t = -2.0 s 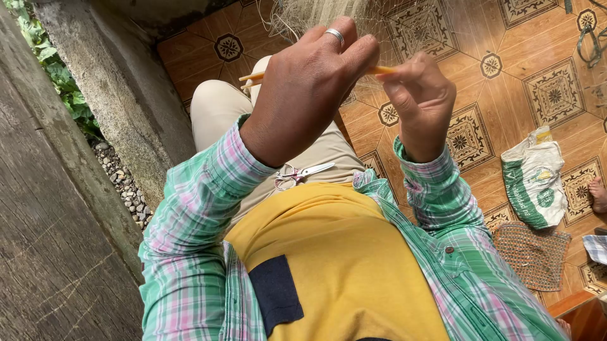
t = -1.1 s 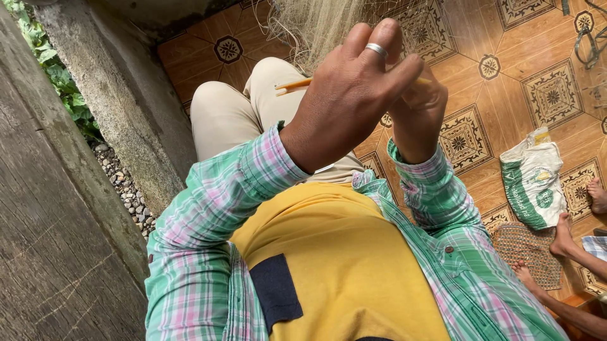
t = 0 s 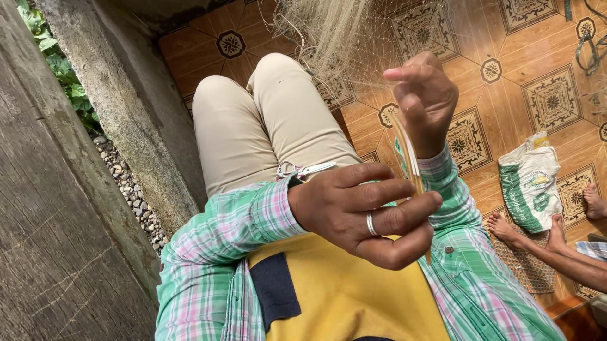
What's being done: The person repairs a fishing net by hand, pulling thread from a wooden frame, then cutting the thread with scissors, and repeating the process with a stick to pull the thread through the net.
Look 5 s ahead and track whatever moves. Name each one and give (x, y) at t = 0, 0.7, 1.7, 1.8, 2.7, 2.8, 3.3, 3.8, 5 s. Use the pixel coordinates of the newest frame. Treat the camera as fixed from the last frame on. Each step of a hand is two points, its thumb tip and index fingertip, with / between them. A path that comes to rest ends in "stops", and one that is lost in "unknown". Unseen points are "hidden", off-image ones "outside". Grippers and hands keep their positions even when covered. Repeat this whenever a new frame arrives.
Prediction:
yellow netting needle: (415, 180) (351, 130) (360, 123) (356, 120) (264, 112) (249, 119) (312, 103) (305, 97) (279, 110)
left hand: (423, 227)/(422, 230) (369, 107)/(361, 97) (374, 96)/(380, 69) (371, 94)/(376, 83) (216, 134)/(218, 113) (226, 130)/(228, 114) (340, 90)/(365, 59) (351, 83)/(354, 81) (268, 106)/(288, 90)
right hand: (400, 88)/(393, 79) (396, 84)/(387, 84) (385, 85)/(382, 85) (384, 86)/(384, 86) (380, 80)/(376, 74) (378, 81)/(374, 75) (375, 83)/(372, 79) (376, 84)/(375, 79) (369, 76)/(366, 69)

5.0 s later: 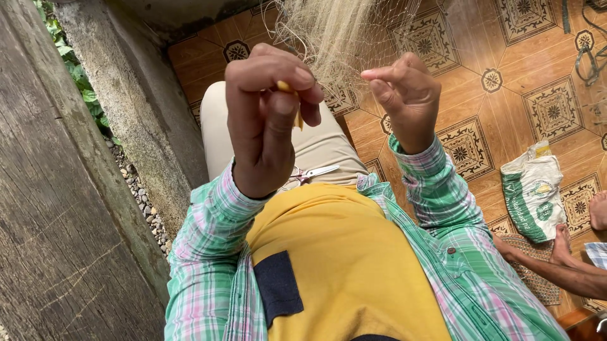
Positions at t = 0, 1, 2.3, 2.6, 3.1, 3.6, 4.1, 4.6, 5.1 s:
yellow netting needle: (292, 102) (304, 153) (317, 139) (317, 132) (323, 89) (300, 91) (293, 86) (297, 91) (327, 150)
pale fishing net: (346, 33) (339, 44) (341, 16) (339, 19) (339, 9) (331, 19) (321, 21) (319, 15) (346, 27)
left hand: (283, 97)/(300, 84) (338, 145)/(354, 124) (356, 130)/(371, 113) (363, 132)/(376, 118) (356, 78)/(363, 66) (327, 85)/(324, 88) (318, 79)/(313, 82) (325, 85)/(319, 76) (373, 144)/(378, 138)
right hand: (373, 80)/(370, 73) (363, 90)/(360, 85) (394, 79)/(375, 82) (382, 77)/(370, 81) (407, 74)/(376, 76) (383, 76)/(368, 72) (368, 92)/(360, 86) (379, 85)/(371, 83) (412, 93)/(401, 85)

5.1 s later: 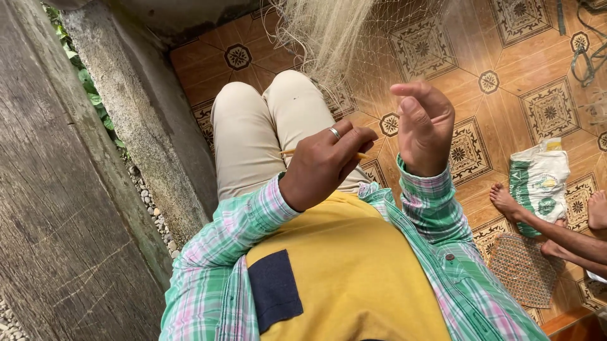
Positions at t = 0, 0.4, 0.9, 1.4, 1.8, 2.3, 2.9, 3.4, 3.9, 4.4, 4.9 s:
yellow netting needle: (324, 153) (343, 152) (340, 131) (337, 107) (318, 105) (324, 94) (330, 123) (362, 150) (375, 149) (364, 146) (350, 105)
pale fishing net: (341, 36) (357, 30) (350, 38) (342, 43) (340, 49) (339, 48) (339, 51) (338, 53) (335, 53) (339, 52) (344, 44)
left hand: (368, 147)/(372, 142) (387, 152)/(402, 141) (372, 123)/(381, 100) (369, 97)/(362, 99) (347, 95)/(341, 99) (353, 86)/(347, 89) (369, 115)/(363, 113) (393, 143)/(417, 125) (408, 145)/(431, 123) (396, 140)/(420, 123) (387, 94)/(397, 74)
right hand: (404, 99)/(394, 91) (427, 94)/(412, 82) (405, 103)/(398, 102) (412, 104)/(405, 99) (392, 95)/(391, 84) (395, 96)/(395, 91) (404, 95)/(403, 86) (425, 93)/(414, 76) (438, 90)/(424, 72) (443, 88)/(431, 73) (427, 99)/(410, 87)

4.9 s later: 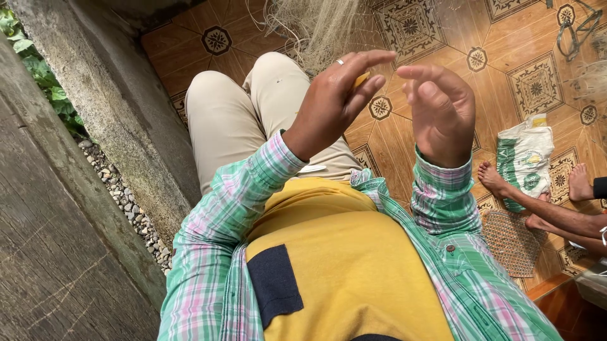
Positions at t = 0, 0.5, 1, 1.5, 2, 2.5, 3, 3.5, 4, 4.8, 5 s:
yellow netting needle: (341, 95) (324, 95) (333, 91) (333, 98) (333, 105) (332, 106) (339, 86) (350, 75) (352, 70) (345, 91) (344, 114)
pale fishing net: (332, 26) (333, 28) (337, 29) (337, 29) (337, 29) (334, 24) (333, 16) (331, 14) (328, 13) (326, 20) (327, 28)
left hand: (381, 81)/(392, 58) (357, 81)/(353, 84) (365, 78)/(361, 81) (369, 82)/(366, 86) (376, 92)/(373, 95) (372, 98)/(373, 95) (391, 72)/(394, 63) (394, 61)/(384, 57) (388, 52)/(381, 58) (384, 71)/(383, 46) (386, 101)/(383, 65)
right hand: (424, 86)/(405, 72) (407, 79)/(397, 65) (407, 81)/(400, 75) (400, 89)/(395, 88) (408, 77)/(407, 66) (398, 71)/(401, 72) (401, 71)/(402, 73) (399, 66)/(403, 67) (413, 67)/(398, 68) (419, 63)/(401, 66) (424, 61)/(398, 62)

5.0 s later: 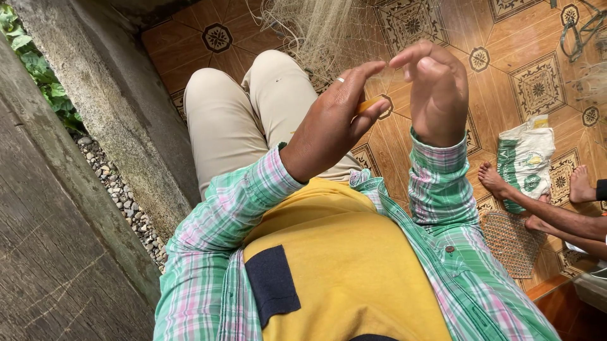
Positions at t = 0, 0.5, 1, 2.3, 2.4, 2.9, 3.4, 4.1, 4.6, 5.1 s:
yellow netting needle: (343, 116) (349, 131) (329, 136) (320, 70) (325, 69) (352, 74) (412, 117) (375, 149) (316, 96) (305, 89)
pale fishing net: (327, 28) (321, 29) (323, 28) outside outside (331, 4) (330, 15) (327, 20) stops
left hand: (386, 104)/(383, 67) (384, 131)/(395, 115) (372, 127)/(377, 75) (361, 67)/(363, 65) (363, 68)/(365, 65) (386, 83)/(407, 70) (432, 174)/(439, 179) (376, 155)/(385, 144) (344, 91)/(356, 85) (330, 89)/(344, 78)
right hand: (425, 63)/(399, 63) (421, 63)/(403, 63) (419, 64)/(411, 58) (380, 79)/(376, 71) (380, 81)/(376, 73) (377, 83)/(385, 100) (391, 85)/(375, 80) (380, 78)/(370, 75) stops

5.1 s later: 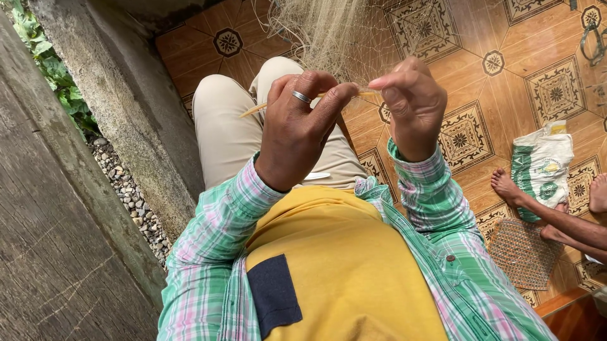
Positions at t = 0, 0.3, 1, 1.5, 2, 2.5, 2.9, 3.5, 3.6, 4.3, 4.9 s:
yellow netting needle: (311, 96) (317, 97) (380, 118) (348, 166) (325, 138) (325, 146) (331, 147) (320, 160) (319, 160) (319, 118) (318, 119)
left hand: (337, 95)/(351, 85) (348, 94)/(354, 84) (414, 165)/(421, 167) (364, 166)/(379, 153) (363, 133)/(357, 96) (361, 137)/(373, 114) (365, 135)/(384, 116) (350, 149)/(371, 133) (348, 150)/(368, 132) (361, 113)/(372, 114) (355, 110)/(366, 110)
right hand: (385, 86)/(376, 86) (381, 89)/(371, 86) (380, 77)/(369, 77) (379, 71)/(373, 71) (380, 73)/(373, 75) (373, 89)/(367, 81) (368, 95)/(370, 85) (376, 99)/(374, 95) (383, 99)/(376, 97) (371, 102)/(371, 100) (385, 101)/(382, 82)

